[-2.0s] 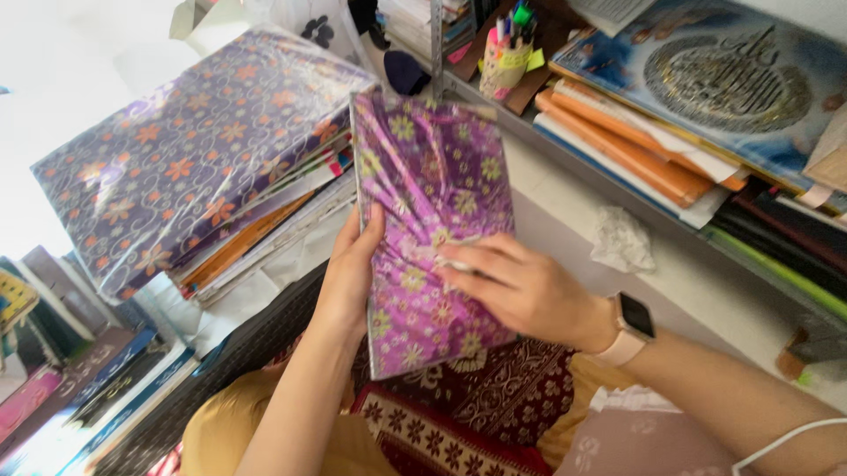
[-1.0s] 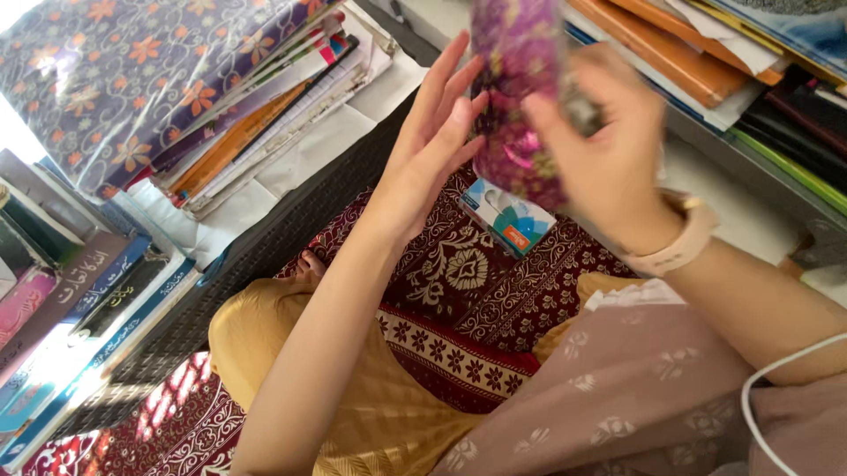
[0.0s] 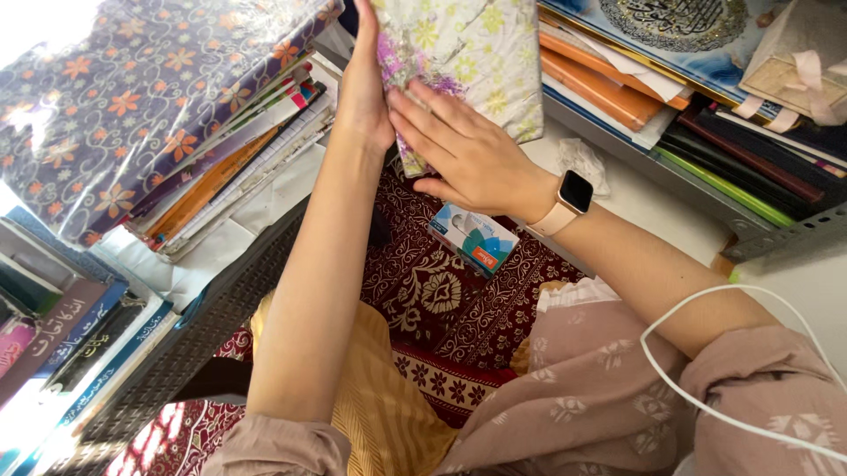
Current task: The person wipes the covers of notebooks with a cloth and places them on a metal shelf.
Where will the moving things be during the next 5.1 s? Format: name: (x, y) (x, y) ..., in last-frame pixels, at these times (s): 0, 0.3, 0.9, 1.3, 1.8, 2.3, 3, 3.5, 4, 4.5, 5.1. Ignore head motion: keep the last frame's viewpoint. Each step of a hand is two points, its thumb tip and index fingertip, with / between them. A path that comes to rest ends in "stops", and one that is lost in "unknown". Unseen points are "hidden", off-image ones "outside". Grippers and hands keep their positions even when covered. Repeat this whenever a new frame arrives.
pink floral plastic-covered notebook: (461, 59) (440, 62) (460, 70) (439, 52) (431, 40) (427, 46) (451, 49) (496, 86) (489, 96) (415, 31) (454, 80)
small white wiping cloth: hidden hidden outside (454, 30) hidden hidden hidden (457, 1) outside (416, 135) (542, 25)
left hand: (355, 9)/(408, 7) (355, 11)/(413, 11) (384, 27)/(440, 33) (388, 23)/(434, 17) (384, 24)/(415, 10) (366, 25)/(410, 23) (387, 29)/(411, 29) (463, 98)/(464, 48) (464, 87)/(470, 55) (374, 36)/(369, 15) (434, 79)/(434, 51)
right hand: (412, 176)/(399, 105) (514, 39)/outside outside (406, 108)/(455, 15) (487, 65)/(470, 18) (491, 60)/(465, 18) (417, 113)/(408, 63) (439, 101)/(448, 11) (473, 56)/outside (442, 183)/(420, 135) (553, 41)/outside

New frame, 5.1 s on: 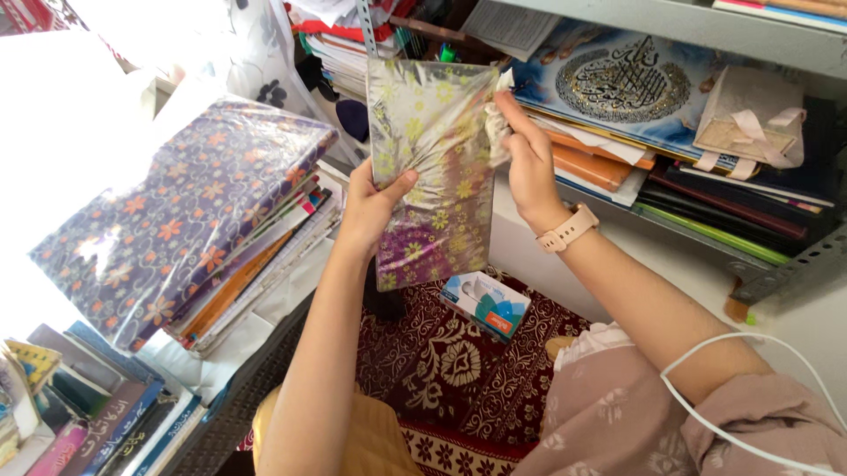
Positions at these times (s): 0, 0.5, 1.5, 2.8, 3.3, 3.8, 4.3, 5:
pink floral plastic-covered notebook: (431, 172) (431, 180) (422, 165) (346, 122) (377, 120) (442, 165) (423, 176) (431, 152)
small white wiping cloth: (498, 122) (507, 117) (493, 131) (467, 180) (379, 205) (445, 125) (444, 144) (419, 166)
left hand: (415, 174)/(413, 153) (414, 184)/(413, 165) (395, 163)/(392, 145) (334, 141)/(326, 131) (318, 147)/(349, 125) (375, 154)/(432, 140) (344, 154)/(402, 146) (354, 143)/(410, 133)
right hand: (508, 132)/(499, 91) (508, 112)/(496, 107) (488, 136)/(479, 125) (479, 180)/(461, 169) (412, 250)/(385, 213) (438, 161)/(447, 99) (436, 187)/(444, 120) (427, 202)/(412, 149)

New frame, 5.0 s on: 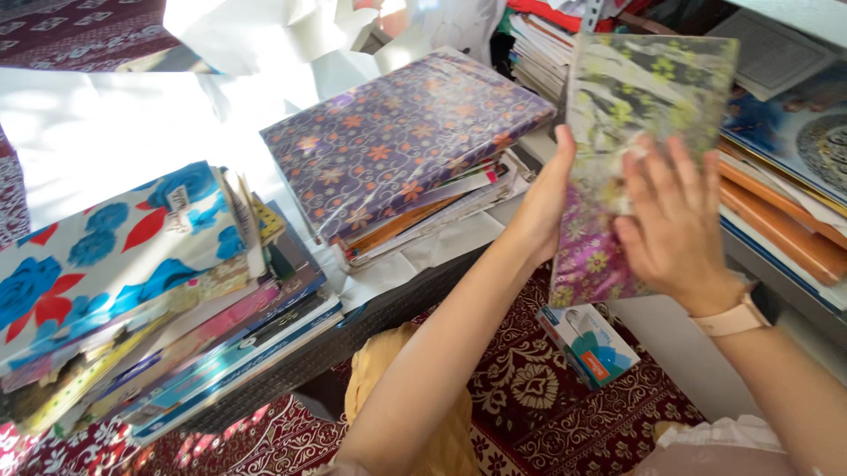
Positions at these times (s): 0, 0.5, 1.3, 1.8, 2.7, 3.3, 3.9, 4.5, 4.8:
pink floral plastic-covered notebook: (638, 165) (640, 162) (652, 182) (650, 202) (711, 138) (646, 176) (628, 159) (643, 171) (644, 190)
small white wiping cloth: (626, 175) (598, 205) (661, 160) (709, 125) (736, 149) (757, 167) (620, 204) (663, 151) (691, 149)
left hand: (562, 129)/(619, 138) (562, 126)/(619, 139) (581, 138)/(624, 152) (628, 159)/(650, 166) (647, 163)/(599, 116) (608, 143)/(626, 154) (582, 133)/(623, 142) (602, 141)/(641, 153) (616, 147)/(653, 167)
right hand: (617, 215)/(627, 155) (621, 238)/(597, 193) (614, 245)/(598, 200) (670, 173)/(708, 117) (742, 185)/(753, 156) (763, 169)/(763, 167) (614, 248)/(610, 210) (656, 202)/(656, 156) (660, 190)/(685, 141)

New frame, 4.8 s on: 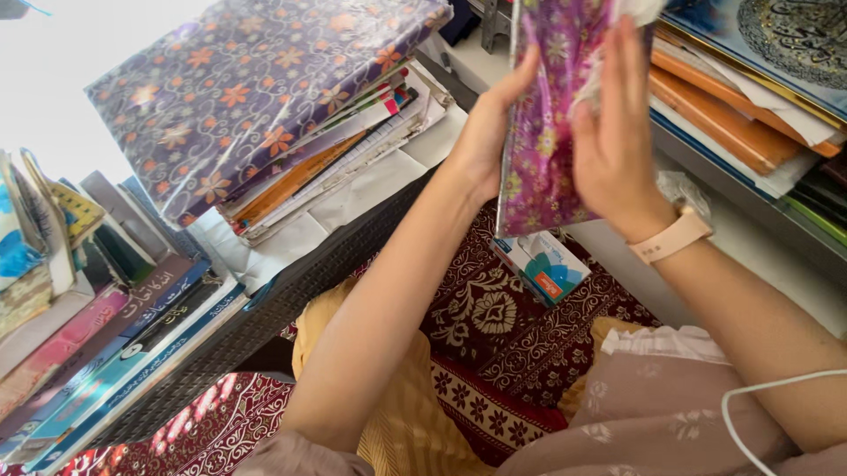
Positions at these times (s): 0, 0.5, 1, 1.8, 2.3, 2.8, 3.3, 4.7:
pink floral plastic-covered notebook: (569, 99) (578, 89) (571, 81) (555, 89) (560, 130) (555, 131) (531, 104) (553, 159)
small white wiping cloth: (615, 40) (585, 39) (522, 108) (493, 138) (572, 31) (545, 40) (485, 135) (680, 57)
left hand: (533, 49)/(577, 69) (518, 32)/(582, 44) (497, 37)/(559, 59) (465, 27)/(529, 43) (498, 67)/(549, 89) (481, 70)/(541, 90) (462, 42)/(516, 54) (547, 121)/(546, 112)
right hand: (585, 96)/(608, 29) (569, 90)/(578, 26) (535, 135)/(526, 95) (515, 183)/(486, 139) (556, 97)/(574, 18) (532, 116)/(535, 40) (486, 203)/(477, 135) (665, 57)/(655, 49)

